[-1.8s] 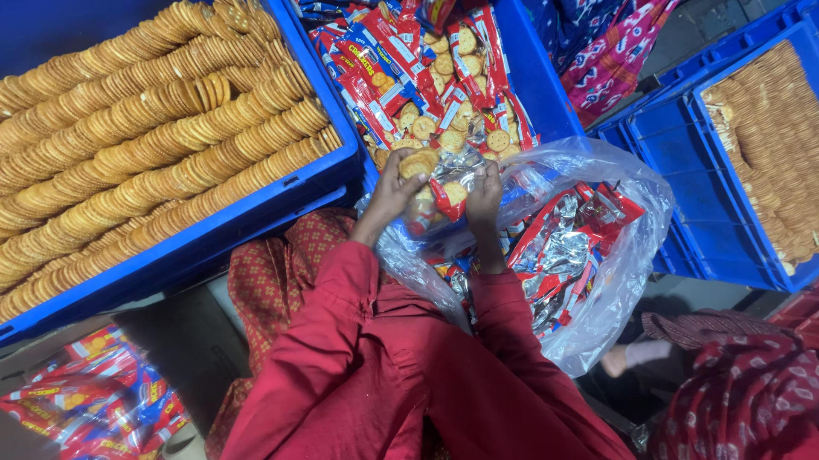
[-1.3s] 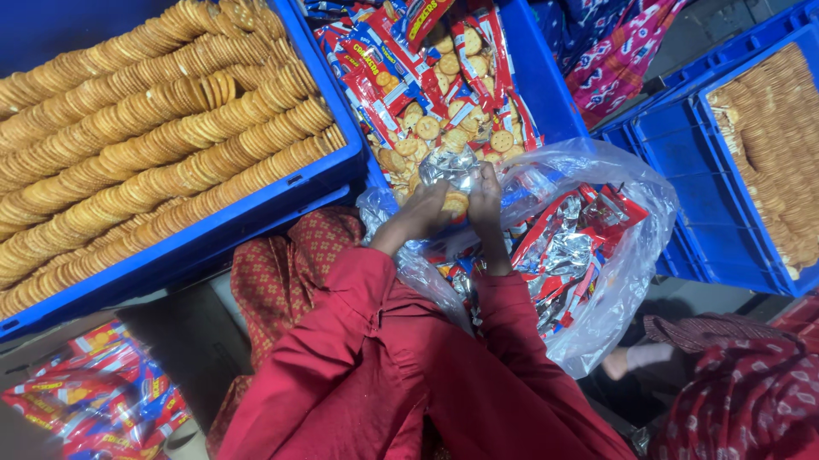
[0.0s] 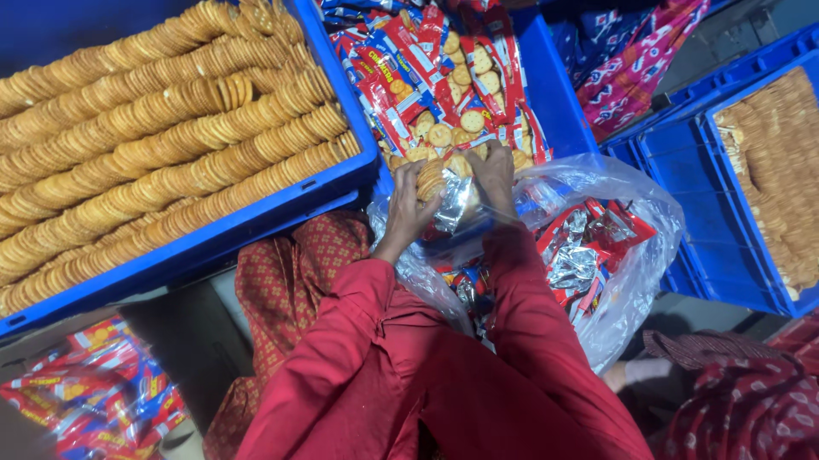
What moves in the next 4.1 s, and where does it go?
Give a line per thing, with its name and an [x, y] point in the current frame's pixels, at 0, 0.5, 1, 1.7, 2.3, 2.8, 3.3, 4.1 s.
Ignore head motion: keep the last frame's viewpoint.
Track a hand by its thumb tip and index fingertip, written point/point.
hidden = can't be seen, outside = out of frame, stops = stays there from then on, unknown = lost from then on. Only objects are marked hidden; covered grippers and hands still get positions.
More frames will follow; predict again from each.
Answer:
stack of round crackers: [431, 179] [429, 176] [458, 208] [469, 220] [480, 212] [479, 219] [467, 221] [299, 88]
torn red foil cracker wrapper: [452, 203] [452, 203] [452, 203] [452, 203] [452, 203] [452, 203] [452, 203] [359, 286]
left hand: [442, 193]/[421, 159] [441, 189]/[420, 157] [463, 230]/[458, 190] [471, 239]/[457, 187] [486, 235]/[474, 182] [484, 250]/[475, 183] [459, 229]/[470, 196] [321, 99]/[262, 68]
right hand: [470, 156]/[486, 152] [502, 155]/[508, 145] [509, 180]/[513, 161] [495, 197]/[473, 186] [496, 192]/[487, 169] [506, 189]/[479, 183] [491, 187]/[463, 187] [451, 207]/[459, 195]

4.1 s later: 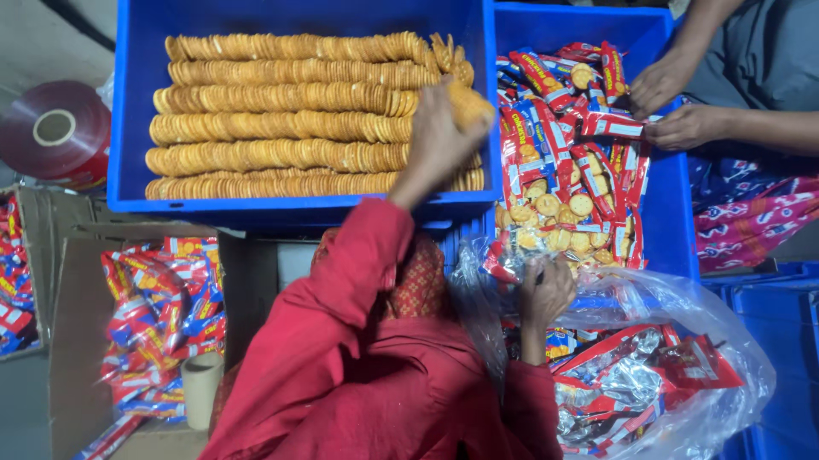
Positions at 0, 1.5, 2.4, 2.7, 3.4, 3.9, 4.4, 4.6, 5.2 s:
stack of round crackers: [468, 107] [427, 109] hidden hidden hidden hidden hidden hidden hidden
torn red foil cracker wrapper: [509, 259] [541, 239] [564, 251] [608, 243] [606, 212] hidden hidden hidden hidden
red cracker packet: hidden hidden hidden hidden [656, 220] [573, 239] [587, 235] [581, 244] [569, 241]
open red and silver cracker packet: hidden hidden hidden hidden hidden [604, 178] [657, 186] [631, 203] [635, 194]
left hand: [482, 122]/[447, 82] [431, 99]/[392, 83] [443, 98]/[398, 70] [505, 163]/[487, 110] [552, 257]/[545, 251] [555, 247]/[553, 237] [553, 242]/[549, 228] [544, 246]/[548, 228] [537, 249]/[546, 233]
right hand: [542, 258]/[552, 252] [538, 261]/[541, 256] [536, 260]/[537, 258] [545, 257]/[564, 246] [616, 217]/[637, 203] [623, 204]/[629, 201] [661, 209]/[664, 207] [645, 224]/[645, 217] [633, 235]/[638, 215]

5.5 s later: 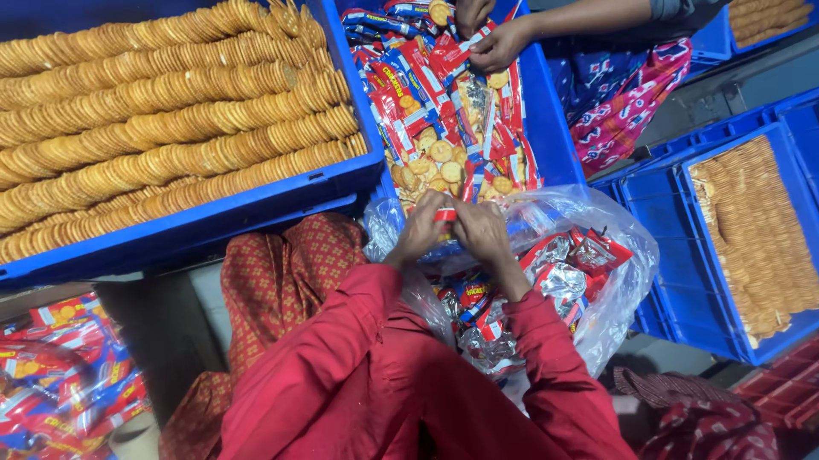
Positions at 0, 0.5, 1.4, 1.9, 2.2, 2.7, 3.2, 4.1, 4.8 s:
red cracker packet: [445, 215] [540, 296] hidden hidden hidden hidden hidden hidden hidden
red and blue cracker packet: hidden hidden [483, 126] [465, 152] [459, 159] [457, 166] [460, 191] [480, 298] hidden
red cracker packet with foil lining: hidden hidden hidden hidden hidden hidden hidden [506, 156] [447, 210]
left hand: [445, 214]/[448, 202] [445, 210]/[438, 193] [440, 205]/[440, 193] [442, 203]/[443, 197] [453, 210]/[443, 208] [453, 199]/[447, 199] [453, 203]/[448, 204] [468, 294]/[465, 291] [438, 181]/[431, 165]
right hand: [454, 218]/[452, 202] [521, 302]/[525, 306] [473, 127]/[485, 130] [477, 174]/[495, 170] [467, 170]/[474, 183] [474, 187]/[460, 204] [503, 208]/[497, 208] [518, 166]/[522, 170] [467, 188]/[458, 187]

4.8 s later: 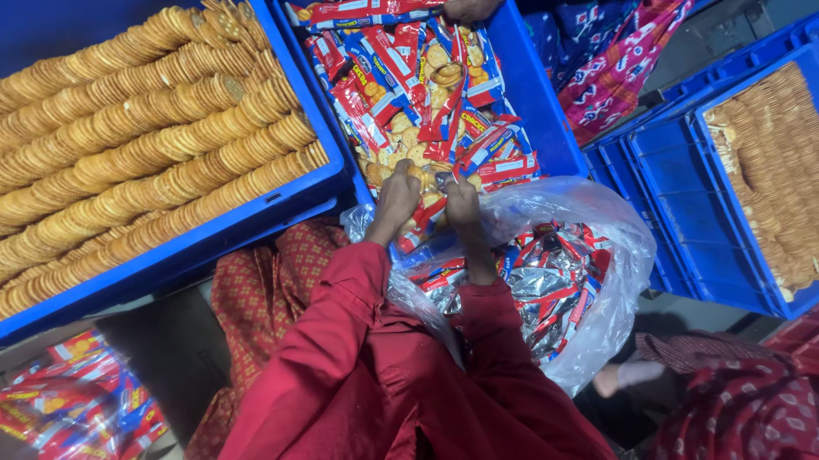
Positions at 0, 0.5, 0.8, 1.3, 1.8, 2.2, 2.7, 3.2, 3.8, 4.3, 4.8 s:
red cracker packet with foil lining: [431, 204] [434, 202] [433, 214] [423, 205] [416, 197] [425, 212] [430, 198] [433, 207] stops
stack of round crackers: hidden [410, 160] [427, 180] [399, 171] [410, 218] [413, 225] [416, 236] [382, 196] [393, 225] [391, 204] [401, 177]
left hand: [417, 177]/[409, 159] [413, 159]/[412, 145] [435, 198]/[442, 179] [408, 172]/[404, 155] [414, 231]/[412, 205] [414, 243]/[415, 203] [421, 245]/[422, 220] [396, 201]/[384, 183] [412, 238]/[393, 199] [374, 195]/[387, 178] [409, 179]/[398, 155]
right hand: [450, 179]/[442, 178] [454, 199]/[453, 193] [453, 209]/[444, 203] [446, 198]/[450, 183] [432, 198]/[434, 181] [437, 201]/[432, 181] [446, 193]/[446, 178] [456, 193]/[477, 173] [455, 192]/[434, 183] [477, 208]/[457, 196] [472, 218]/[461, 209]

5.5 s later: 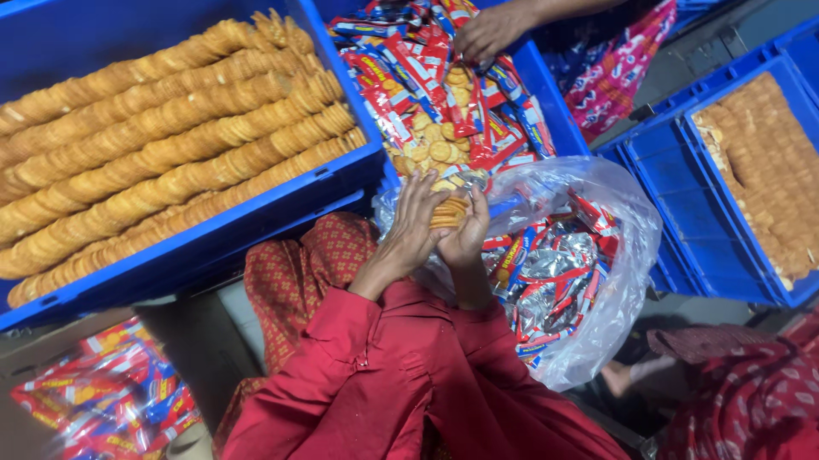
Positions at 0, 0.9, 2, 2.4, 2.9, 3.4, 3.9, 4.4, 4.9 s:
stack of round crackers: [447, 212] [275, 208] [318, 59] [317, 62] [312, 70] hidden hidden hidden hidden
left hand: [449, 232]/[446, 193] [265, 230]/[247, 190] [266, 197]/[216, 171] [267, 201]/[221, 173] [258, 199]/[219, 176] [257, 201]/[222, 178] [249, 200]/[226, 180] [237, 201]/[220, 184] [271, 191]/[252, 173]
right hand: [478, 190]/[458, 192] [279, 218]/[281, 179] [310, 69]/[326, 50] [304, 73]/[327, 60] [304, 75]/[317, 67] [295, 57]/[301, 52] [274, 72]/[284, 70] [474, 100]/[483, 92] [493, 155]/[510, 152]

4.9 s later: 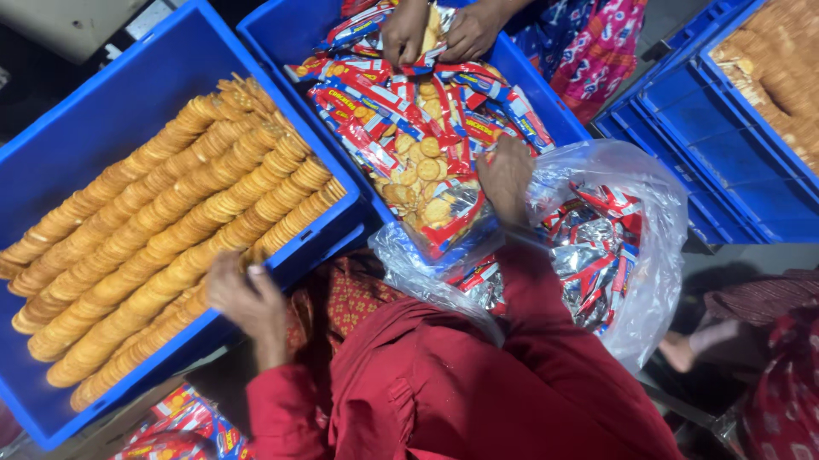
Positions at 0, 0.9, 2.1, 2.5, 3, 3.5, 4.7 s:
red and silver cracker wrapper: [493, 160] [447, 226] [439, 227] [419, 236] [419, 236] hidden hidden
red and blue cracker packet: hidden hidden [467, 159] [435, 194] [460, 172] [457, 171] [532, 259]
left hand: [258, 261]/[238, 247] [429, 205]/[431, 205] [433, 209]/[431, 212] [403, 171]/[406, 178] [438, 140]/[439, 125] [442, 113]/[440, 94] [517, 296]/[523, 287]
right hand: [478, 156]/[496, 149] [464, 214]/[466, 216] [468, 194]/[473, 188] [454, 210]/[456, 200] [464, 202]/[483, 175] [465, 209]/[466, 186] [598, 280]/[606, 269]

